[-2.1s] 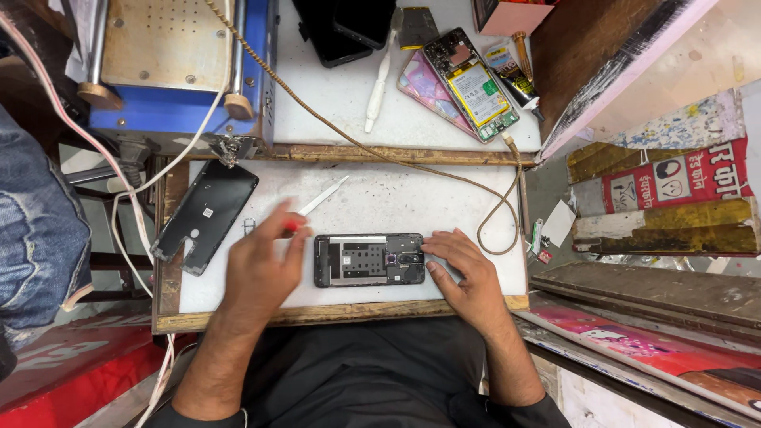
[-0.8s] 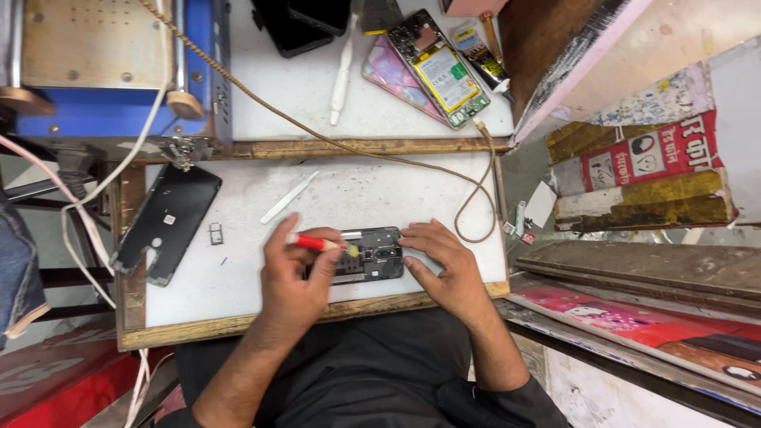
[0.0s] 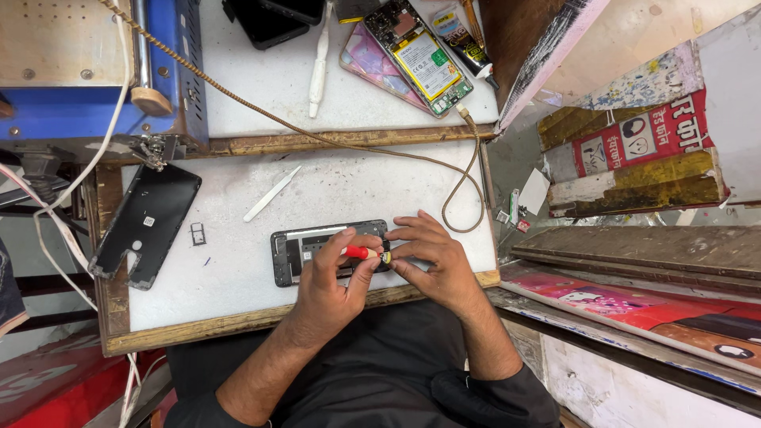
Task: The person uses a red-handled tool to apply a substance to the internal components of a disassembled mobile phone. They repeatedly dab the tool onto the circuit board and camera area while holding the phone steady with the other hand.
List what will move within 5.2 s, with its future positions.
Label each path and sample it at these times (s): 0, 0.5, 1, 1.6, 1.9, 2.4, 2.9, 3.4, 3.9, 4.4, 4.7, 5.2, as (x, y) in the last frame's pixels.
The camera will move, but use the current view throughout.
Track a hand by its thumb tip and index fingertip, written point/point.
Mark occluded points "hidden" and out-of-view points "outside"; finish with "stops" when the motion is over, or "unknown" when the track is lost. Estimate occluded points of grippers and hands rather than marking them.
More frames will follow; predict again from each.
red-handled screwdriver: (366, 253) (375, 259) (380, 254) (346, 226) (327, 204) (332, 208) hidden hidden hidden hidden hidden (202, 215)
left hand: (378, 263)/(355, 231) (385, 266)/(371, 242) (387, 257)/(375, 233) (355, 230)/(335, 197) (340, 212)/(308, 172) (347, 215)/(321, 176) (372, 230)/(399, 201) (375, 225)/(397, 198) (381, 228)/(397, 197) (377, 228)/(396, 199) (381, 229)/(401, 201) (222, 210)/(165, 189)
right hand: (390, 267)/(392, 257) (394, 266)/(394, 257) (385, 269)/(386, 242) (397, 245)/(393, 214) (398, 244)/(393, 215) (397, 244)/(390, 213) (397, 244)/(391, 215) (395, 248)/(386, 222) (385, 251)/(381, 220) (384, 254)/(382, 222) (386, 255)/(383, 221) (391, 253)/(387, 225)

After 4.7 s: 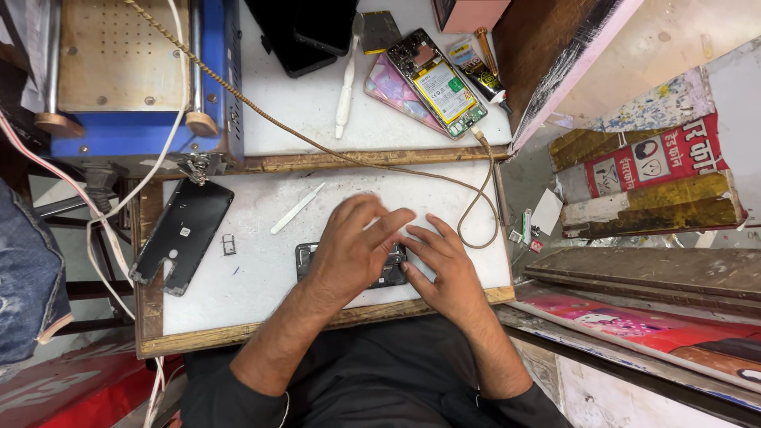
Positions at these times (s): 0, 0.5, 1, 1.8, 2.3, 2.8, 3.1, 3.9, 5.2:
red-handled screwdriver: hidden (230, 222) (177, 237) (127, 221) (127, 220) (127, 220) (128, 220) (171, 238) (202, 279)
black phone back cover: (183, 234) (183, 234) (183, 234) (183, 234) (183, 234) (183, 234) (183, 234) (186, 230) (216, 270)
left hand: (396, 240)/(416, 213) (248, 219)/(198, 198) (192, 230)/(133, 220) (146, 214)/(109, 218) (145, 212)/(112, 217) (146, 212)/(111, 217) (146, 213)/(113, 217) (201, 255)/(160, 219) (230, 304)/(200, 255)

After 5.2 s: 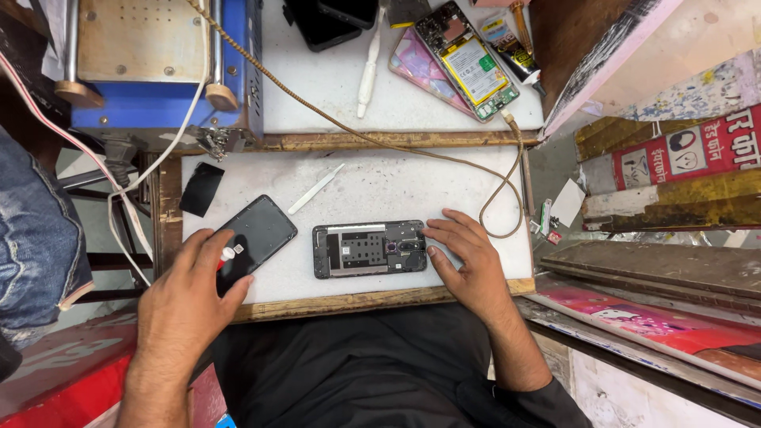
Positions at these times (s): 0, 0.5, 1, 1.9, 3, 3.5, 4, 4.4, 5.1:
red-handled screwdriver: (225, 257) (209, 267) (179, 223) (352, 233) (375, 237) (421, 276) hidden hidden hidden
black phone back cover: (239, 248) (231, 270) stops
left hand: (251, 283)/(224, 233) (224, 290)/(213, 238) (197, 215)/(151, 204) (369, 236)/(334, 195) (397, 248)/(368, 203) (418, 290)/(455, 281) (407, 279)/(440, 260) (413, 280)/(442, 258) (424, 284)/(448, 271)
right hand: (429, 250)/(426, 231) (430, 249)/(426, 230) (432, 249)/(428, 232) (441, 248)/(431, 229) (441, 247)/(432, 229) (441, 247)/(432, 229) (432, 255)/(426, 231) (432, 263)/(419, 234) (418, 281)/(414, 237)

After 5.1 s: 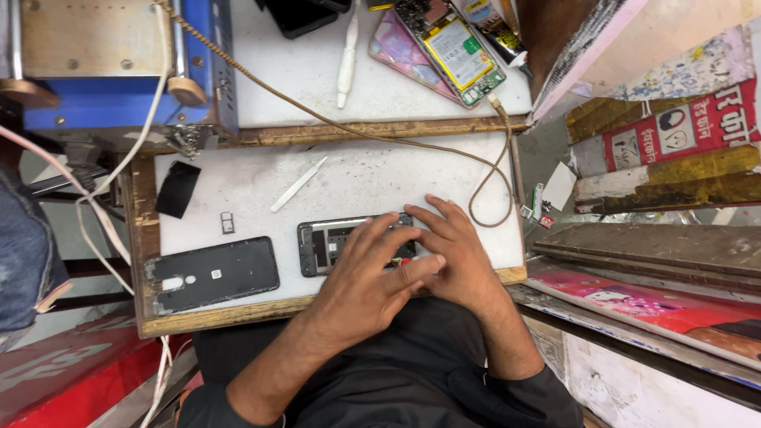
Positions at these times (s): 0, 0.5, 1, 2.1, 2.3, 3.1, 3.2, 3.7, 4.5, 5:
red-handled screwdriver: hidden hidden (239, 253) (168, 261) (161, 254) (253, 247) (305, 241) (366, 231) stops
left hand: (410, 277)/(433, 262) (412, 280)/(433, 266) (260, 249)/(215, 235) (188, 256)/(113, 251) (184, 249)/(111, 243) (271, 250)/(214, 220) (315, 248)/(269, 209) (379, 240)/(353, 202) (378, 242)/(357, 207) (380, 242)/(360, 207)
right hand: (406, 274)/(399, 229) (405, 271)/(398, 229) (401, 270)/(398, 229) (406, 257)/(403, 225) (408, 255)/(405, 225) (419, 245)/(407, 223) (421, 244)/(407, 222) (427, 241)/(409, 219) stops

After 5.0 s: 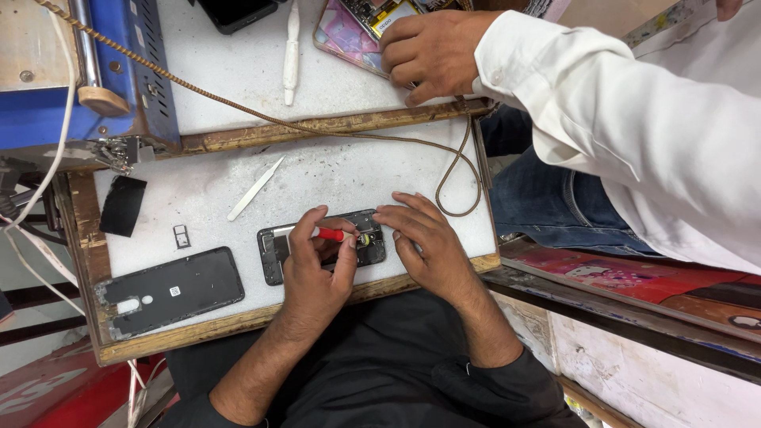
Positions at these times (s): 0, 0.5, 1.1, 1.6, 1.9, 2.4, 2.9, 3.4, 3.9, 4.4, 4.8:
left hand: (350, 241)/(323, 208) (359, 246)/(338, 218) (357, 245)/(336, 218) (358, 245)/(331, 219) (363, 237)/(319, 207) (366, 235)/(324, 204) (379, 243)/(364, 222) (381, 252)/(414, 226) (386, 250)/(417, 224) (378, 249)/(412, 224) (385, 255)/(418, 228)

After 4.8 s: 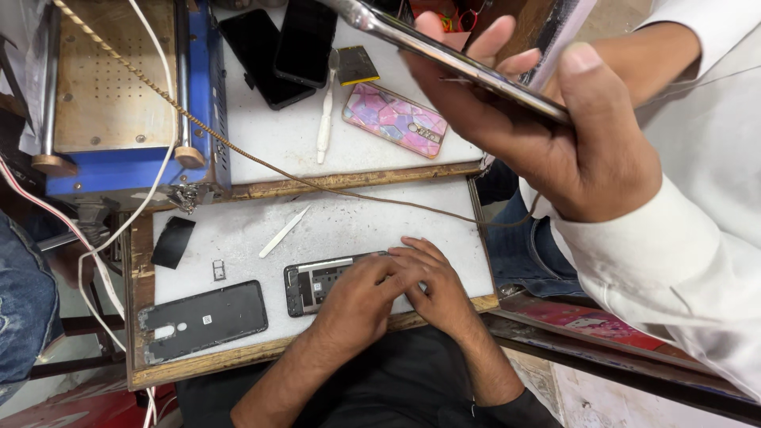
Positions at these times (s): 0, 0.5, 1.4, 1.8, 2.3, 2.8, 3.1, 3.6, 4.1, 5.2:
red-handled screwdriver: hidden hidden (188, 323) (200, 326) (318, 268) (319, 256) (333, 263) (347, 268) (389, 296) (387, 288)
left hand: (394, 291)/(424, 267) (389, 288)/(410, 264) (206, 320)/(153, 304) (230, 320)/(167, 305) (339, 272)/(295, 238) (342, 258)/(299, 226) (355, 267)/(315, 233) (369, 274)/(334, 241) (395, 310)/(415, 294) (393, 306)/(414, 289)
right hand: (394, 276)/(385, 256) (401, 279)/(384, 257) (427, 242)/(425, 216) (408, 269)/(400, 252) (408, 278)/(394, 258) (412, 281)/(394, 261) (412, 282)/(395, 263) (412, 281)/(395, 263) (408, 280)/(395, 262) (394, 286)/(380, 262)

